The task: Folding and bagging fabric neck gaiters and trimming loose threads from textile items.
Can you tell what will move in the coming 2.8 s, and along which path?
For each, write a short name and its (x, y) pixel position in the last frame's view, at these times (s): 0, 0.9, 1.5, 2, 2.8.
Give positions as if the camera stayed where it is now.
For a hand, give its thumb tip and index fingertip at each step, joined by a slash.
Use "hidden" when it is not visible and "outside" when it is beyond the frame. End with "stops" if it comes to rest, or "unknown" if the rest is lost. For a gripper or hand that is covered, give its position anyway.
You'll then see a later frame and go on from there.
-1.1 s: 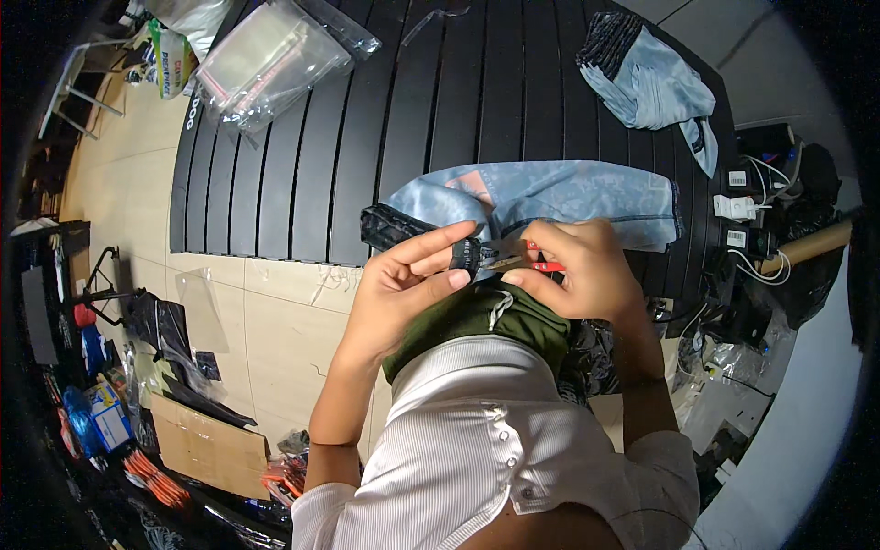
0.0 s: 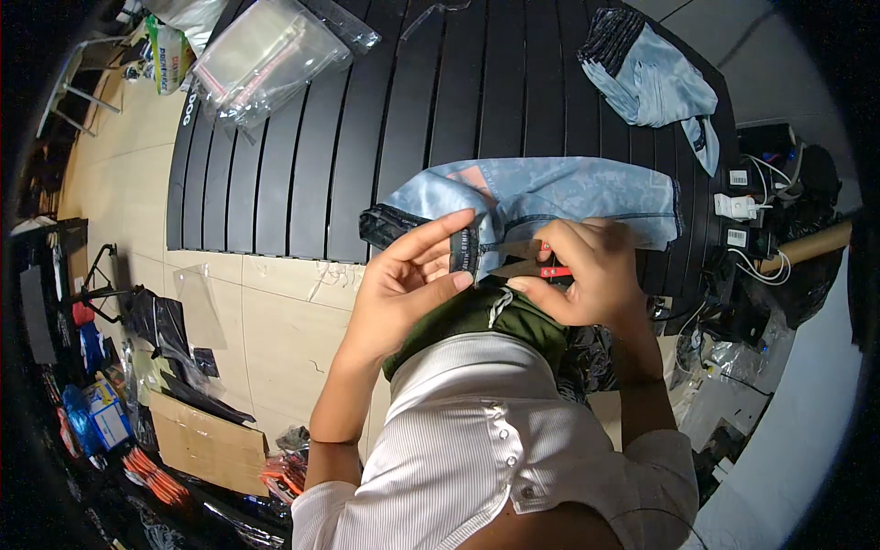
red-handled thread snips: (539, 268) (524, 286) (510, 281) (518, 280) (590, 246)
left hand: (468, 282)/(465, 215) (469, 293)/(427, 186) (471, 297)/(437, 192) (471, 296)/(445, 192) (416, 249)/(370, 174)
right hand: (516, 282)/(545, 249) (497, 307)/(524, 272) (493, 298)/(532, 279) (502, 297)/(539, 273) (560, 244)/(586, 230)

